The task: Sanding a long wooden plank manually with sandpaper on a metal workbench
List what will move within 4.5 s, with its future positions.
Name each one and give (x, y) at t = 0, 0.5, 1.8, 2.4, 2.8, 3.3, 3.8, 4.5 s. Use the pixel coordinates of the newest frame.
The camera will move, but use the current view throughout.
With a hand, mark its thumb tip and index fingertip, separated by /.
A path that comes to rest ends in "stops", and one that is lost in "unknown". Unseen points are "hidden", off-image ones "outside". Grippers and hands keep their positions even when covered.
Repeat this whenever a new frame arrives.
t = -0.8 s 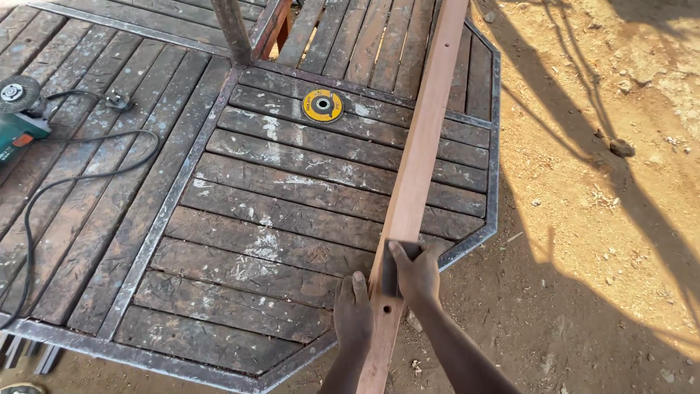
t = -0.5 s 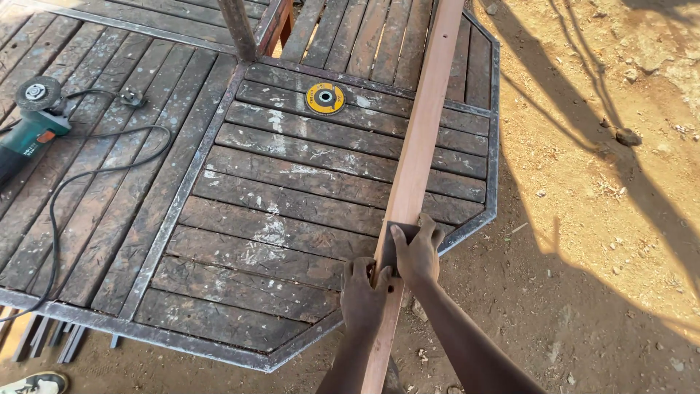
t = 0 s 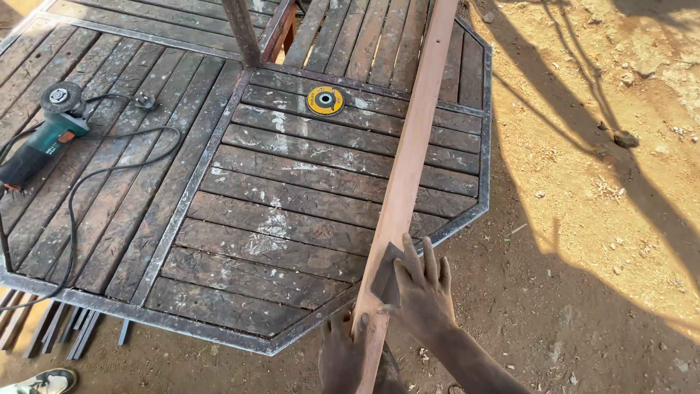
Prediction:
dark sandpaper piece: (390, 275) (397, 265) (407, 209) (403, 233) (406, 239) (410, 232) (399, 216) (396, 307)
long wooden plank: (402, 188) (403, 208) (409, 183) (404, 185) (404, 189) (405, 192) (406, 187) (398, 217)
left hand: (364, 314)/(350, 316) (372, 306)/(372, 322) (390, 281)/(379, 271) (392, 274)/(379, 272) (394, 281)/(377, 269) (392, 280)/(377, 270) (389, 281)/(378, 274) (384, 360)/(361, 353)
right hand: (381, 315)/(398, 264) (396, 295)/(389, 254) (414, 220)/(396, 196) (406, 261)/(389, 222) (409, 261)/(392, 234) (416, 249)/(396, 226) (409, 225)/(384, 215) (397, 332)/(378, 295)

